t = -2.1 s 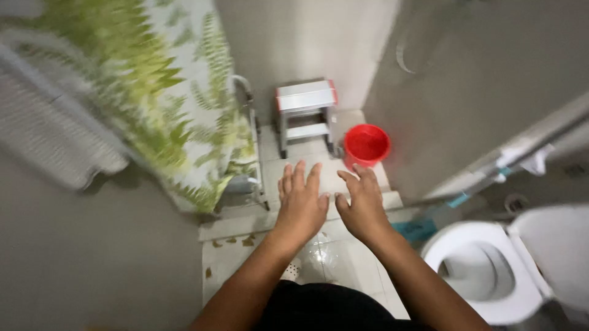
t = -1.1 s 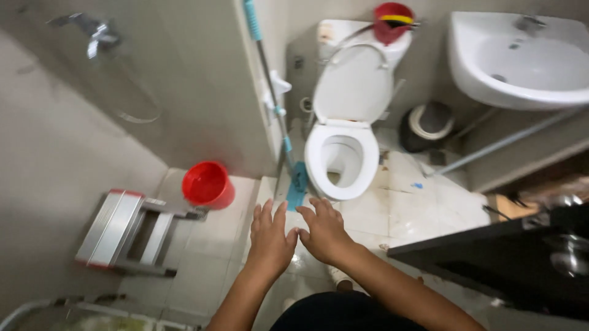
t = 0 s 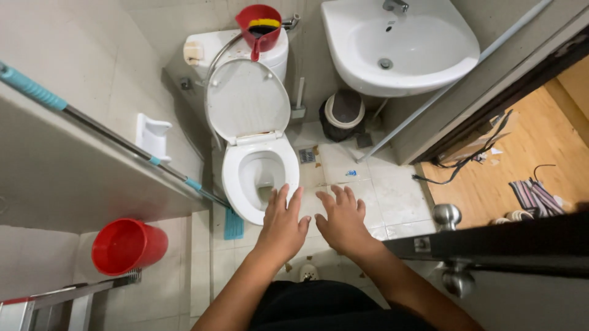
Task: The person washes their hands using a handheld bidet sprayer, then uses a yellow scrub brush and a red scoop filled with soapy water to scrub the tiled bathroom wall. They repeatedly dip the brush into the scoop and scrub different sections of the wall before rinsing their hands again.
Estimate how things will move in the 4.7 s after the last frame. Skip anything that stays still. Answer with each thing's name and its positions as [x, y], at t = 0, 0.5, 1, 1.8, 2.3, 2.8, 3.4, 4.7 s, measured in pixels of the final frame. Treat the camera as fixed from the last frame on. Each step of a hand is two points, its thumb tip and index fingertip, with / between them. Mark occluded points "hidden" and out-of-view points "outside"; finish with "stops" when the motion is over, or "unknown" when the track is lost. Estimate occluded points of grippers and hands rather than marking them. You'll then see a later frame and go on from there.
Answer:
left hand: [308, 219]/[299, 187] [307, 171]/[299, 145] [260, 122]/[248, 93] [234, 82]/[205, 63] [237, 71]/[206, 52] [236, 81]/[202, 60] [244, 53]/[217, 36] [240, 43]/[236, 41]
right hand: [318, 219]/[320, 194] [309, 183]/[311, 161] [273, 125]/[266, 103] [243, 77]/[228, 63] [242, 75]/[227, 65] [246, 74]/[232, 60] [265, 24]/[258, 18] [265, 41]/[255, 21]

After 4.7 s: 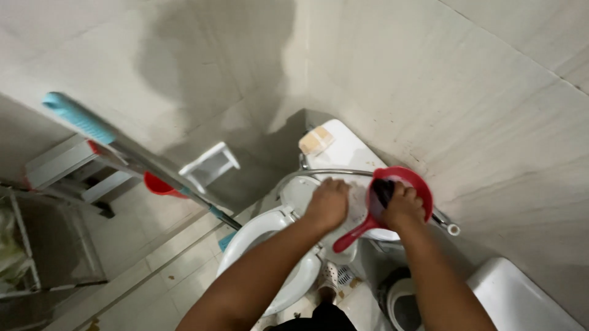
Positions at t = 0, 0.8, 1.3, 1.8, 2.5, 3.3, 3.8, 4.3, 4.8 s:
red plastic scoop: [398, 198] [391, 202] [390, 203] [389, 203] [389, 203] [405, 210] [412, 209] [403, 211] [396, 209]
yellow and black scrub brush: [387, 193] [381, 196] [380, 197] [380, 197] [408, 216] stops
beige sponge pad: [315, 142] [315, 142] [312, 135] [360, 145] [490, 248] [553, 315] stops
chrome bidet sprayer: [444, 222] [444, 222] [444, 222] [444, 222] [444, 222] [444, 222] [450, 228] [445, 215] [436, 180]
left hand: [342, 198]/[346, 189] [360, 176]/[362, 171] [312, 147]/[298, 129] [360, 151]/[351, 142] [482, 263]/[497, 225] [443, 253]/[455, 230] [426, 237]/[432, 217] [410, 247]/[425, 230] [400, 248]/[417, 236]
right hand: [380, 212]/[400, 182] [382, 216]/[391, 182] [383, 211]/[391, 183] [381, 204]/[398, 176] [500, 253]/[504, 246] [463, 264]/[468, 251] [450, 231]/[465, 233] [453, 226]/[458, 225] [449, 195]/[452, 192]

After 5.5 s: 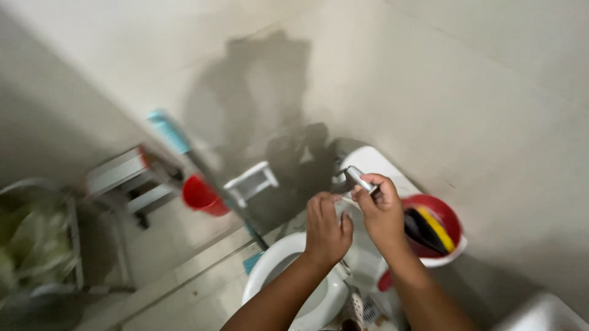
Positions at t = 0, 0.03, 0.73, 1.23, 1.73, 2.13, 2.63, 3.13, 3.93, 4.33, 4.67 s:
chrome bidet sprayer: [361, 181] [351, 181] [274, 173] [337, 206] [318, 200] [306, 199] [311, 200] [322, 189] [375, 175] [350, 177] [329, 183]
left hand: [345, 216]/[337, 198] [337, 214]/[325, 192] [278, 191]/[271, 175] [318, 223]/[329, 200] [300, 236]/[311, 198] [282, 220]/[316, 204] [293, 231]/[317, 207] [307, 213]/[322, 196] [357, 205]/[364, 184] [333, 218]/[346, 177] [315, 222]/[326, 182]
right hand: [358, 189]/[361, 180] [349, 190]/[352, 181] [311, 202]/[322, 168] [307, 231]/[307, 205] [297, 239]/[303, 204] [294, 249]/[294, 192] [304, 234]/[298, 199] [319, 223]/[315, 193] [359, 205]/[363, 169] [341, 206]/[341, 167] [326, 213]/[320, 177]

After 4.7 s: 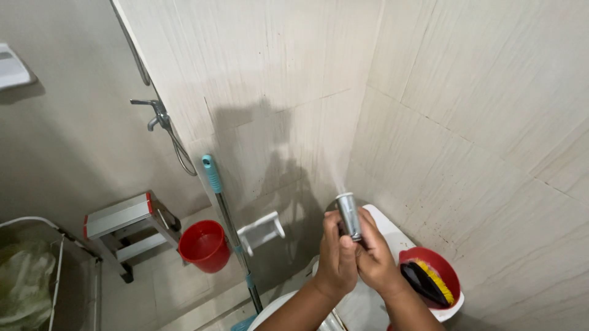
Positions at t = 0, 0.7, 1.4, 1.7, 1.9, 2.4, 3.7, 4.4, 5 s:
chrome bidet sprayer: [349, 216] [321, 229] [318, 248] [310, 254] [309, 260] [336, 247] [342, 263] [348, 260] [368, 242]
left hand: [345, 238]/[349, 213] [318, 243]/[329, 248] [312, 253]/[329, 261] [313, 264]/[326, 265] [310, 268]/[324, 269] [329, 256]/[333, 250] [338, 280]/[341, 282] [340, 281]/[337, 271] [350, 271]/[350, 251]
right hand: [347, 240]/[342, 210] [328, 254]/[321, 235] [325, 264]/[318, 260] [324, 278]/[316, 272] [322, 278]/[313, 271] [337, 260]/[329, 253] [344, 278]/[335, 279] [346, 273]/[338, 269] [360, 263]/[355, 254]

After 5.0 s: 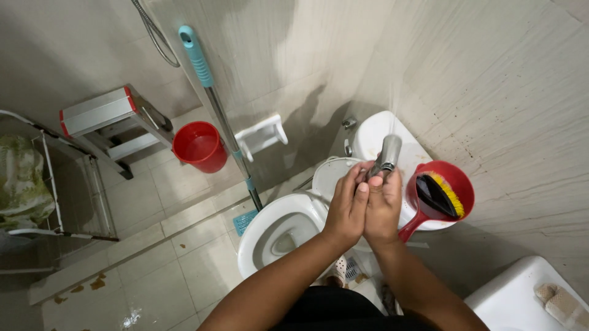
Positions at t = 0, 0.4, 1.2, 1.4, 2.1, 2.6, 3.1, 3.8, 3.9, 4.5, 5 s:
chrome bidet sprayer: [388, 154] [363, 144] [327, 126] [303, 109] [313, 93] [350, 103] [435, 74] [364, 126] [354, 129] [417, 119] [448, 150]
left hand: [364, 186]/[364, 163] [353, 185]/[345, 157] [332, 157]/[319, 127] [322, 145]/[296, 106] [335, 129]/[303, 96] [351, 124]/[326, 109] [413, 125]/[388, 83] [363, 143]/[358, 144] [355, 148]/[352, 149] [370, 169]/[367, 146] [373, 144]/[382, 135]
right hand: [378, 177]/[370, 166] [361, 177]/[351, 152] [335, 156]/[322, 127] [318, 145]/[298, 110] [330, 125]/[310, 99] [353, 130]/[338, 125] [422, 113]/[417, 80] [363, 141]/[350, 142] [354, 147]/[342, 147] [412, 134]/[406, 114] [460, 149]/[459, 144]

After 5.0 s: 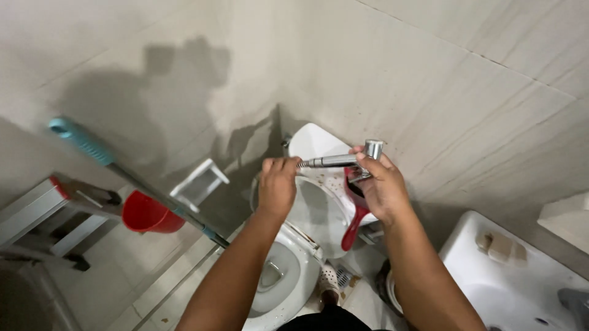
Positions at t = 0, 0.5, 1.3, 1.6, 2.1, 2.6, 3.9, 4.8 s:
yellow and black scrub brush: [356, 187] [356, 187] [356, 187] [356, 187] [356, 187] [356, 187] [376, 166] outside
chrome bidet sprayer: [354, 158] [407, 161] [403, 167] [410, 174] [402, 195] [405, 171] hidden hidden
left hand: [293, 170]/[298, 159] [351, 163]/[351, 143] [310, 155]/[314, 159] [311, 133]/[312, 132] [339, 145]/[327, 137] [340, 154]/[333, 147] [198, 130]/[204, 104] [4, 91]/outside
right hand: [361, 156]/[360, 151] [418, 159]/[419, 159] [419, 169]/[416, 170] [424, 176]/[418, 176] [416, 197]/[412, 196] [402, 179]/[420, 159] [374, 173]/[373, 161] outside

